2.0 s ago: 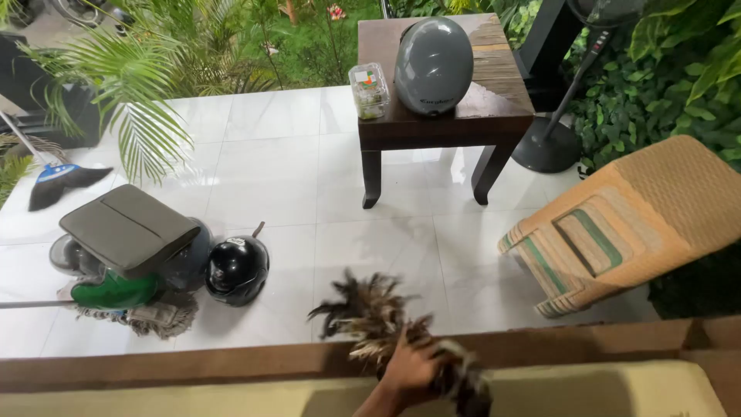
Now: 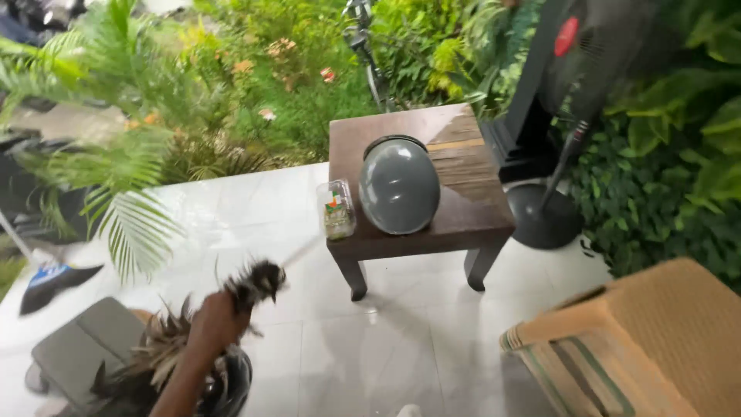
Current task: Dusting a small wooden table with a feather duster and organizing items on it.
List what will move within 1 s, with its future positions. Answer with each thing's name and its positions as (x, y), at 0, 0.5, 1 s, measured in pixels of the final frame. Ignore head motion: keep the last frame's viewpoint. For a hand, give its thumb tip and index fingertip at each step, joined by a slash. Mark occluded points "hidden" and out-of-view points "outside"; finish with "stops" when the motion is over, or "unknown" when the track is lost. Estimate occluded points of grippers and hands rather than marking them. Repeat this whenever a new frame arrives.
brown feather duster: (199, 334) (361, 279) (372, 222)
left hand: (254, 310)/(245, 314) (368, 272)/(370, 259) (375, 185)/(370, 196)

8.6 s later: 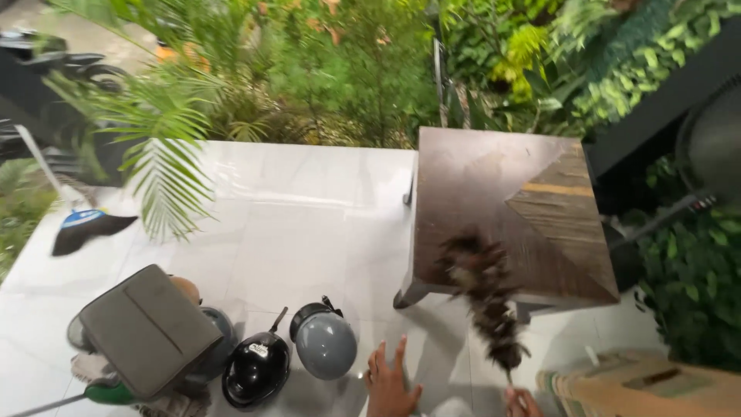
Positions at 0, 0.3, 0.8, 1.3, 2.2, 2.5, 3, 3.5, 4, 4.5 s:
brown feather duster: (486, 295) (440, 277) (452, 273) (482, 186) (512, 160) (530, 153) (552, 176) (528, 218) (501, 255) (523, 281)
left hand: (421, 391)/(404, 340) (404, 331)/(393, 296) (425, 249)/(411, 246) (423, 216)/(418, 230) (421, 223)/(417, 235) (422, 220)/(418, 233) (423, 215)/(416, 229) (431, 207)/(421, 226) (415, 308)/(404, 285) (375, 349)/(369, 350)
right hand: (509, 384)/(507, 386) (472, 349)/(474, 360) (489, 340)/(493, 348) (508, 241)/(508, 243) (513, 212)/(508, 220) (535, 201)/(529, 212) (548, 228)/(543, 236) (551, 275)/(548, 283) (524, 335)/(525, 343) (528, 363)/(528, 366)

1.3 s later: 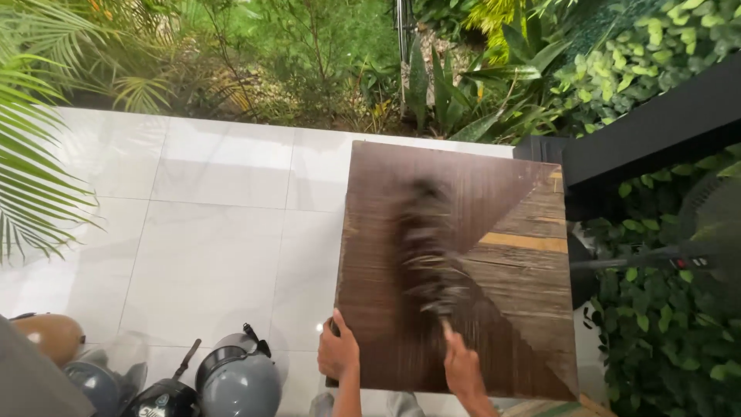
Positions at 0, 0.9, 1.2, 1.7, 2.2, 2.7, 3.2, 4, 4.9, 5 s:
brown feather duster: (426, 249) (468, 210) (493, 206) (516, 241) (479, 299) (439, 352) (461, 411) (440, 411) (412, 341) (454, 317)
left hand: (337, 313)/(333, 322) (336, 314)/(333, 322) (337, 312)/(334, 322) (338, 308)/(331, 319) (349, 302)/(336, 320) outside/(309, 404) outside outside outside outside
right hand: (450, 341)/(450, 338) (462, 290)/(454, 302) (489, 283)/(481, 298) (502, 321)/(494, 333) (497, 398)/(492, 398) outside outside outside outside (503, 410)/(504, 416)

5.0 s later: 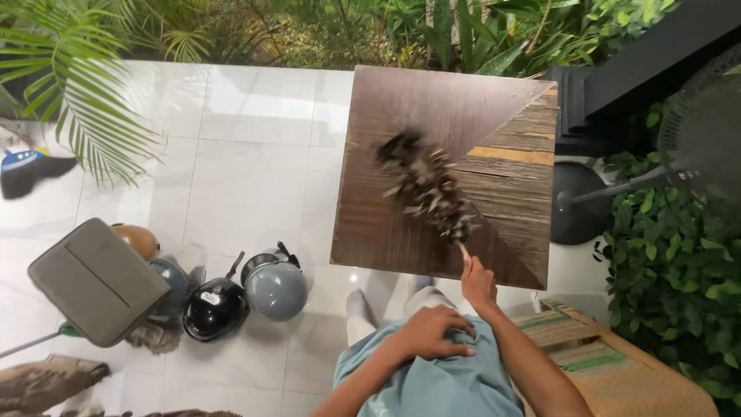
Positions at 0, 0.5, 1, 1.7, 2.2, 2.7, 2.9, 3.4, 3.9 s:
brown feather duster: (430, 191) (432, 176) (434, 179) (494, 181) (496, 253) (490, 281) (437, 258) (531, 243) (495, 282)
left hand: (470, 355)/(469, 338) (525, 349)/(524, 340) (504, 341)/(492, 321) (513, 353)/(505, 340) (434, 416)/(438, 393) (365, 348)/(368, 339) (342, 284)/(341, 282) (353, 210)/(343, 199) (346, 214)/(361, 205)
right hand: (466, 257)/(469, 265) (489, 235)/(493, 244) (486, 234)/(490, 242) (496, 256)/(495, 263) (463, 323)/(459, 324) (456, 349)/(452, 350) (455, 340)/(454, 344) (478, 291)/(479, 295) (467, 292)/(465, 292)

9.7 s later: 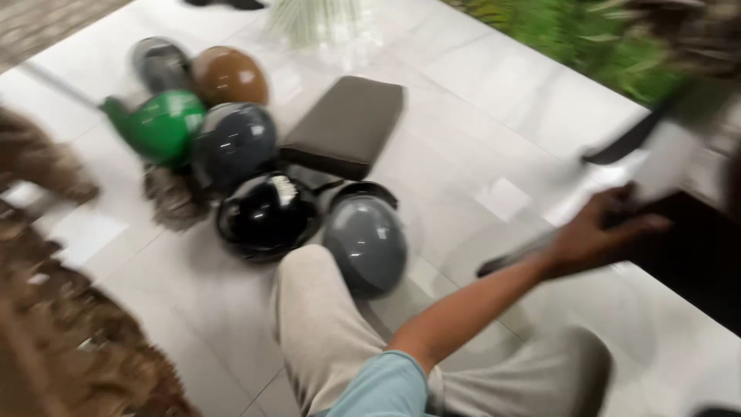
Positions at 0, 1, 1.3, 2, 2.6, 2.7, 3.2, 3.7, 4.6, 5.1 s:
brown feather duster: hidden hidden hidden outside (653, 325) (574, 306) (585, 327) (551, 319) outside outside
left hand: (647, 233)/(626, 193) (606, 218)/(591, 180) (601, 217)/(591, 181) (605, 225)/(599, 190) (594, 221)/(589, 186) (588, 214)/(586, 187) outside/(714, 122) (738, 193)/(728, 154) outside/(732, 142) outside/(740, 147)

